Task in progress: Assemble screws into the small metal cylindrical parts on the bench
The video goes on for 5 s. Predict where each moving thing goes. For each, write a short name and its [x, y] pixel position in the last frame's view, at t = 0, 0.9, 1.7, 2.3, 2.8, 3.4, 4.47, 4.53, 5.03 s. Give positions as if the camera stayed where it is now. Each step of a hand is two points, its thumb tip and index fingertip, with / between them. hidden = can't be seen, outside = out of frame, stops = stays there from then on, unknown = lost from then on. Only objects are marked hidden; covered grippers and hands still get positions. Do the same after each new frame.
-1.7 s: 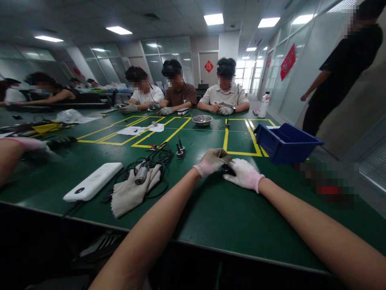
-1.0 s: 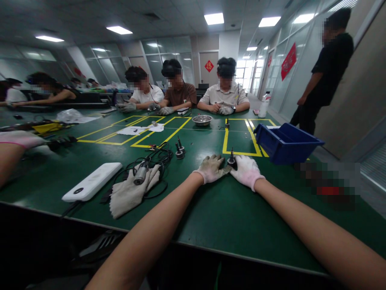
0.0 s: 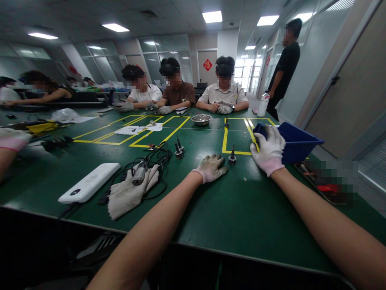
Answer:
left hand: [228, 169]/[227, 160] [228, 169]/[227, 160] [229, 169]/[227, 160] [229, 169]/[228, 159] [229, 169]/[227, 159] [233, 170]/[232, 163] [227, 156]/[231, 154] stops
right hand: [255, 145]/[257, 135] [270, 142]/[276, 136] [269, 143]/[273, 135] [231, 167]/[227, 150] [234, 167]/[229, 152] [236, 170]/[228, 153] [236, 166]/[230, 156] stops

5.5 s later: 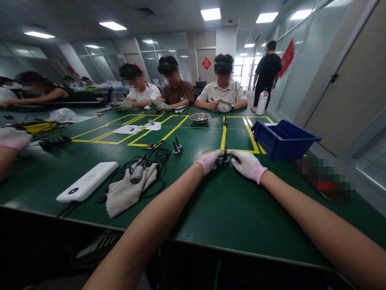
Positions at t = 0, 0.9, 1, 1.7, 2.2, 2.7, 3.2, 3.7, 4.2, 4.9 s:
small metal cylindrical part with dark shaft: [225, 159] [225, 160] [226, 160] [226, 159] [226, 160] [225, 160] [223, 159] [222, 160] [229, 160] [231, 165]
right hand: [233, 160]/[227, 154] [234, 163]/[227, 154] [234, 163]/[227, 154] [234, 164]/[229, 154] [234, 164]/[228, 155] [234, 164]/[227, 156] [233, 166]/[226, 156] [230, 166]/[227, 158] [229, 168]/[231, 164] [230, 170]/[235, 168]

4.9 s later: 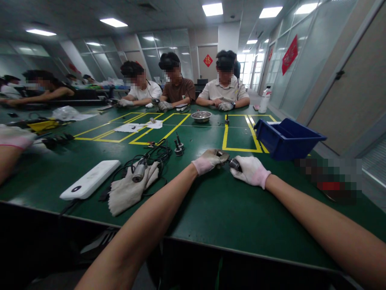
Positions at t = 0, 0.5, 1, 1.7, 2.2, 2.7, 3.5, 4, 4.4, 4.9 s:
left hand: [230, 157]/[227, 161] [231, 152]/[229, 158] [228, 151]/[227, 152] [230, 153]/[227, 158] [231, 153]/[228, 159] [232, 154]/[228, 159] [228, 150]/[227, 160] [230, 152]/[227, 161] [229, 156]/[229, 161] [229, 162]/[234, 159]
right hand: [233, 169]/[238, 167] [228, 172]/[238, 168] [230, 171]/[234, 164] [229, 175]/[229, 153] [229, 175]/[229, 154] [230, 169]/[230, 153] [230, 174]/[231, 156] stops

